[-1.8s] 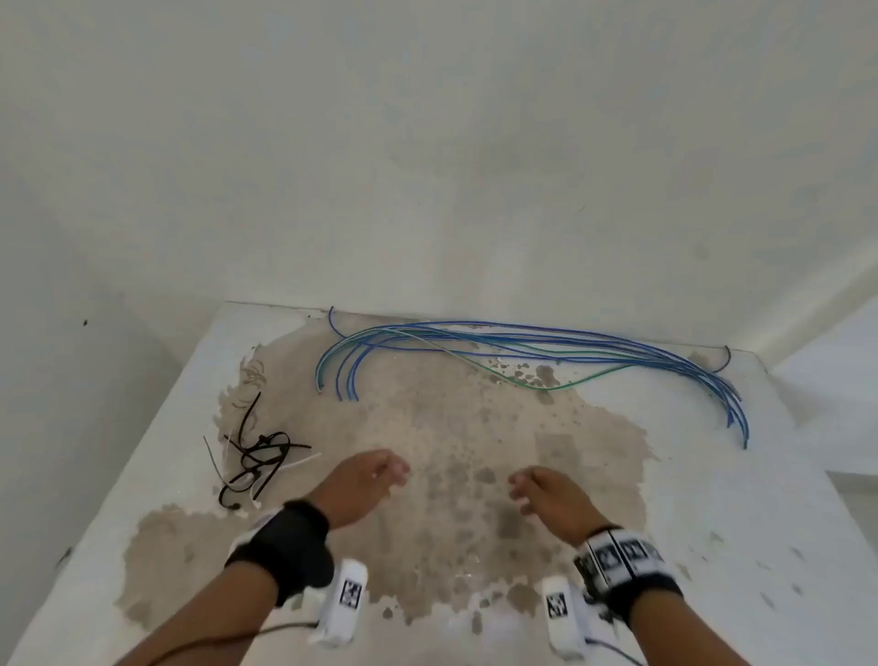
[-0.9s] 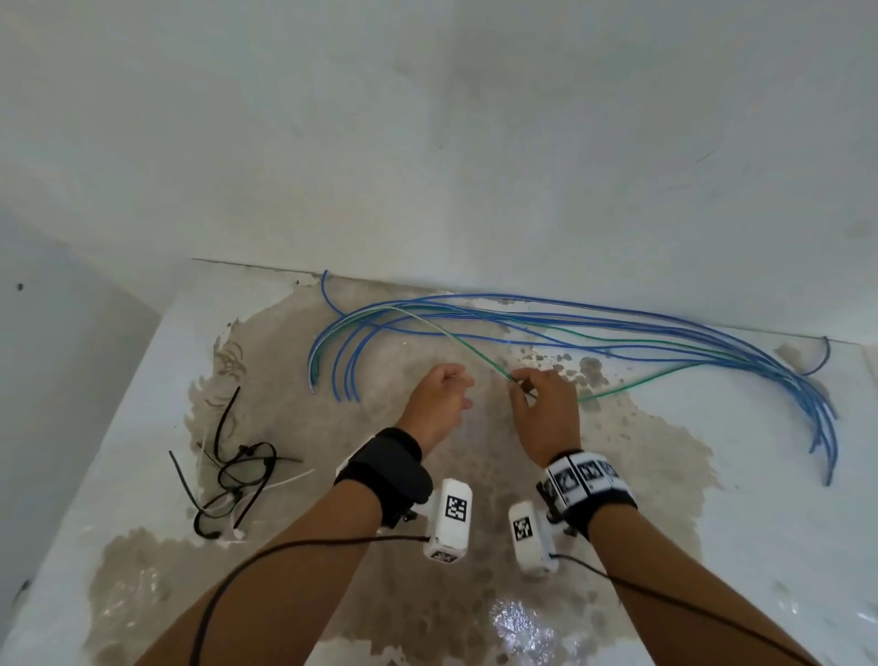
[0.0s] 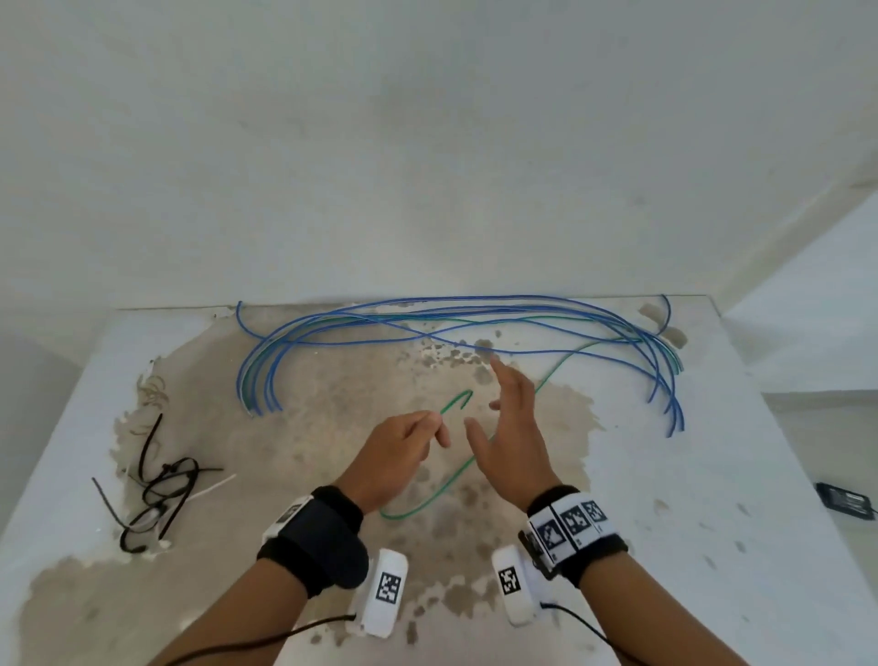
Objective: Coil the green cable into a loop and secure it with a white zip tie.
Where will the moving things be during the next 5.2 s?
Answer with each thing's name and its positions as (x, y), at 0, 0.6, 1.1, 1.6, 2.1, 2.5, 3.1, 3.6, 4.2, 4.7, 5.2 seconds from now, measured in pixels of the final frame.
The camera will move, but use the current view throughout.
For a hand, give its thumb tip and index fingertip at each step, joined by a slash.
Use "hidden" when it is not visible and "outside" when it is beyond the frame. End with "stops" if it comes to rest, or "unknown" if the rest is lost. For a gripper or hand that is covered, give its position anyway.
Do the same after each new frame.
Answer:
green cable: (446, 486) (525, 471) (530, 461) (442, 496) (324, 522) (301, 519) (297, 420) (284, 400) (317, 444) (321, 455) (262, 399)
left hand: (435, 411)/(444, 447) (485, 447)/(490, 437) (474, 405)/(496, 433) (400, 406)/(402, 441) (317, 403)/(323, 447) (303, 401)/(316, 443) (254, 337)/(274, 355) (233, 340)/(246, 354) (288, 374)/(300, 401) (301, 376)/(310, 410) (219, 344)/(226, 349)
right hand: (472, 420)/(484, 369) (546, 386)/(532, 386) (518, 393)/(496, 392) (439, 400)/(410, 405) (336, 415)/(334, 419) (327, 408)/(322, 417) (363, 360)/(355, 390) (375, 383)/(355, 392) (373, 370)/(356, 355) (368, 383)/(352, 369) (380, 407)/(367, 415)

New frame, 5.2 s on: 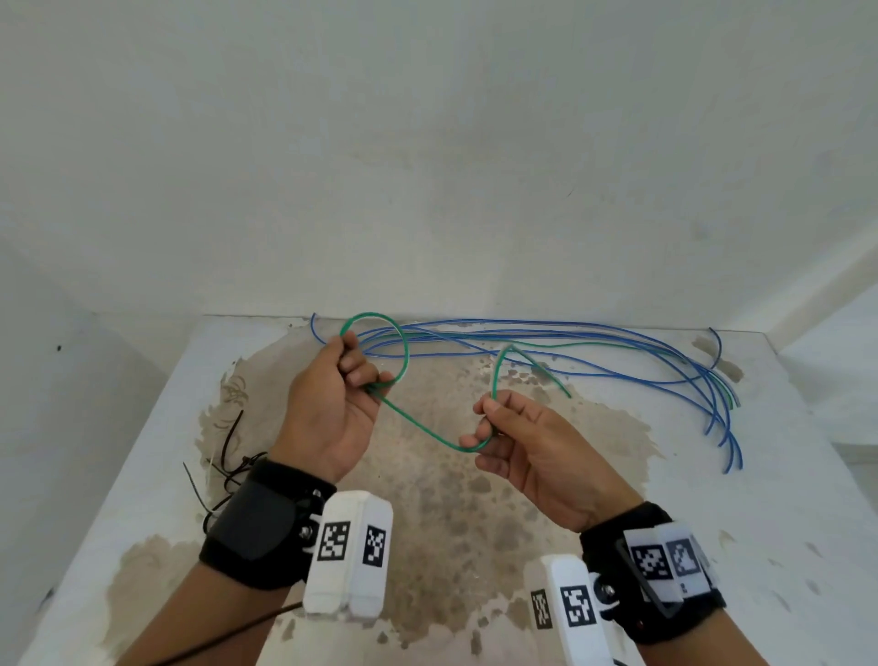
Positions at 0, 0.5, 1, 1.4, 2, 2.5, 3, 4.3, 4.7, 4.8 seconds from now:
green cable: (398, 380) (461, 445) (470, 468) (471, 446) (486, 433) (511, 430) (520, 422) (498, 402) (475, 353) (472, 353)
left hand: (344, 337)/(356, 340) (434, 381)/(444, 412) (450, 393)/(455, 432) (468, 371)/(472, 428) (475, 367)/(487, 417) (471, 406)/(487, 418) (492, 404)/(503, 406) (475, 376)/(484, 377) (446, 342)/(459, 341) (444, 340)/(458, 341)
right hand: (485, 401)/(473, 407) (486, 378)/(471, 365) (466, 403)/(443, 398) (475, 411)/(455, 402) (498, 402)/(489, 413) (518, 403)/(516, 418) (534, 386)/(523, 398) (515, 356)/(499, 368) (480, 388)/(479, 394) (479, 390)/(477, 396)

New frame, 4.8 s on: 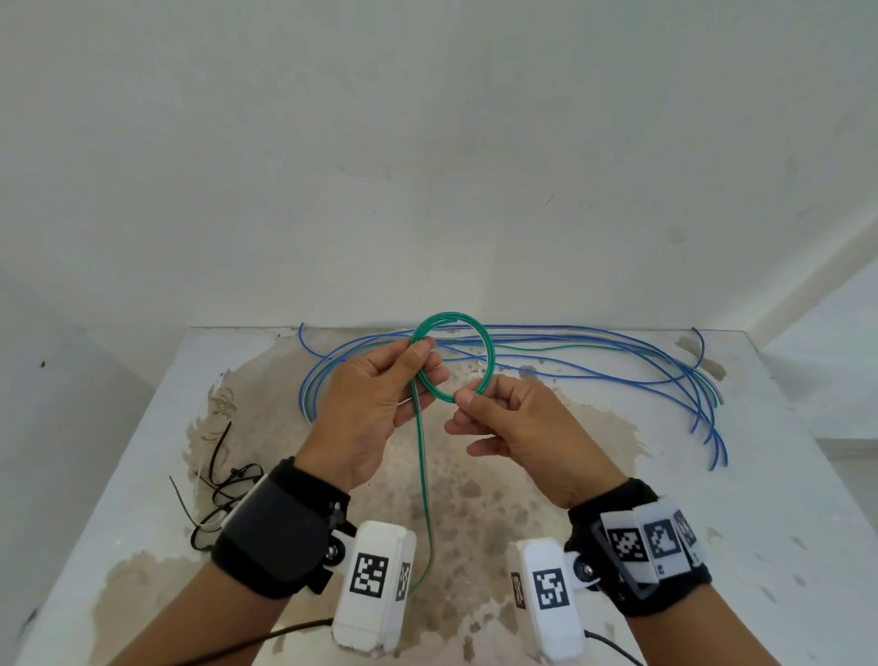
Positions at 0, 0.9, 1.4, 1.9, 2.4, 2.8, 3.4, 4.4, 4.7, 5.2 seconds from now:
green cable: (453, 357) (455, 381) (426, 330) (402, 332) (438, 389) (444, 410) (436, 390) (450, 413) (450, 436) (449, 436)
left hand: (424, 345)/(438, 345) (427, 360)/(441, 361) (403, 328)/(418, 334) (382, 340)/(399, 342) (411, 385)/(424, 384) (425, 401)/(436, 407) (404, 381)/(417, 385) (424, 404)/(437, 404) (432, 419)/(442, 425) (427, 407)/(440, 414)
right hand: (461, 393)/(459, 400) (481, 356)/(470, 370) (479, 351)/(469, 371) (487, 377)/(463, 371) (487, 372)/(469, 377) (478, 387)/(463, 388) (488, 390)/(469, 391) (493, 369)/(472, 367) (477, 397)/(460, 404) (477, 411)/(456, 406)

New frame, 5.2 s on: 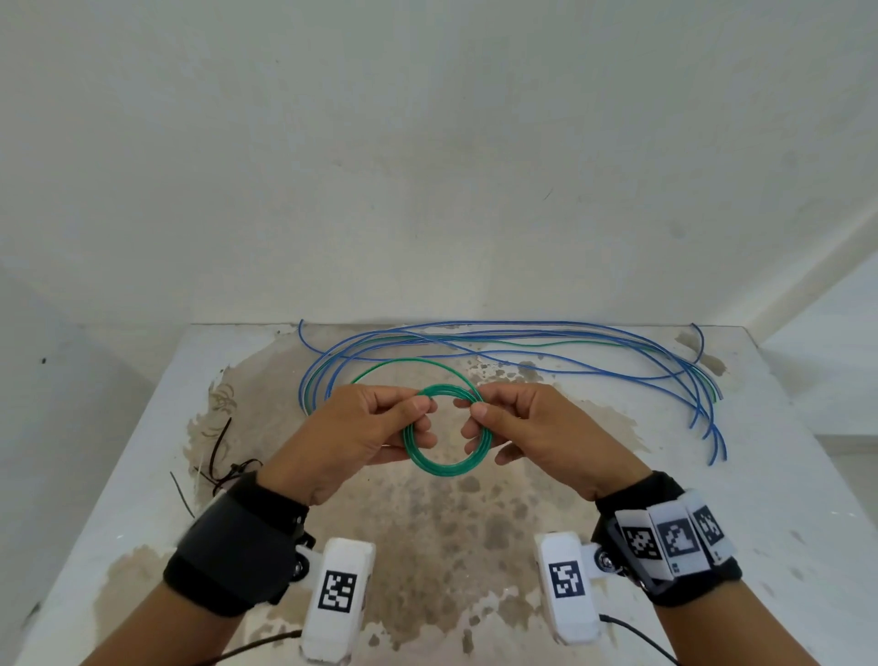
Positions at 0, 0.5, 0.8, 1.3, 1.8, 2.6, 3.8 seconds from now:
green cable: (447, 430) (456, 442) (461, 439) (459, 443) (431, 382) (382, 329) (559, 433)
left hand: (425, 401)/(438, 408) (435, 408)/(445, 424) (422, 371)/(432, 375) (442, 420)/(443, 416) (404, 379)/(417, 377) (361, 338)/(370, 335) (535, 415)/(540, 421)
right hand: (475, 404)/(455, 400) (471, 406)/(461, 422) (476, 404)/(464, 422) (472, 403)/(460, 416) (506, 376)/(471, 386) (471, 387)/(445, 404) (585, 416)/(574, 427)

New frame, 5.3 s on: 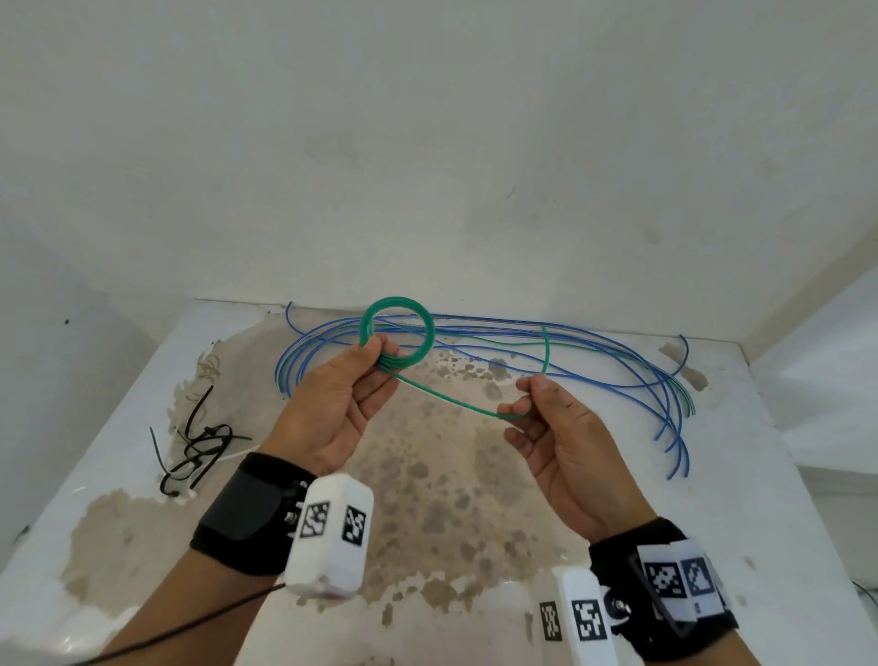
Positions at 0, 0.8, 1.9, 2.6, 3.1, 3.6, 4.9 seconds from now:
green cable: (398, 332) (472, 440) (440, 465) (413, 461) (284, 453) (190, 486) (359, 441)
white zip tie: (226, 459) (226, 459) (226, 459) (226, 459) (226, 459) (226, 459) (418, 434)
left hand: (379, 345)/(393, 342) (449, 425)/(462, 428) (436, 399)/(440, 438) (404, 403)/(400, 423) (283, 404)/(281, 420) (186, 443)/(191, 457) (348, 397)/(350, 412)
right hand: (548, 378)/(522, 377) (488, 376)/(486, 379) (454, 436)/(466, 427) (416, 424)/(412, 430) (288, 424)/(285, 438) (197, 449)/(196, 473) (462, 422)/(445, 423)

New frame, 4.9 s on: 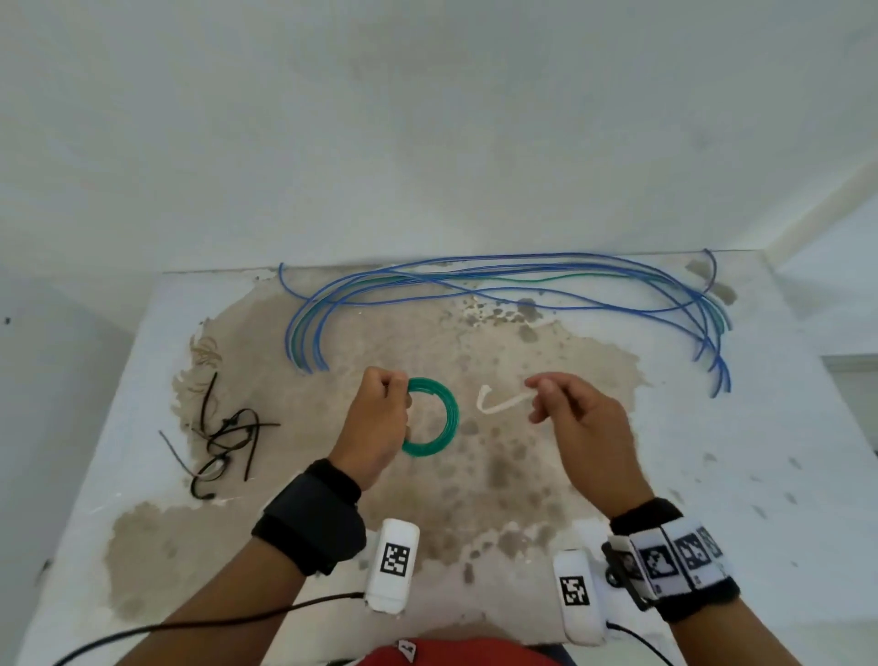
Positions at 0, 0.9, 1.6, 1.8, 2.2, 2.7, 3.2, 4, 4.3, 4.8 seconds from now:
green cable: (424, 416) (575, 394) (605, 376) (611, 382) (619, 389) (621, 391) (622, 392) (640, 411) (629, 403) (634, 405)
white zip tie: (505, 404) (633, 376) (632, 367) (634, 365) (635, 370) (646, 369) (645, 365) (648, 336) (640, 325) (655, 319)
left hand: (402, 370)/(406, 386) (555, 344)/(565, 364) (588, 319)/(594, 344) (594, 324)/(601, 349) (601, 332)/(614, 352) (611, 339)/(624, 348) (613, 344)/(627, 346) (638, 355)/(644, 378) (616, 340)/(627, 371) (619, 339)/(630, 368)
right hand: (546, 382)/(527, 386) (648, 373)/(628, 361) (623, 333)/(616, 339) (622, 334)/(620, 333) (628, 341)/(622, 328) (635, 341)/(623, 328) (636, 334)/(621, 327) (648, 278)/(643, 296) (636, 309)/(621, 326) (642, 308)/(640, 322)

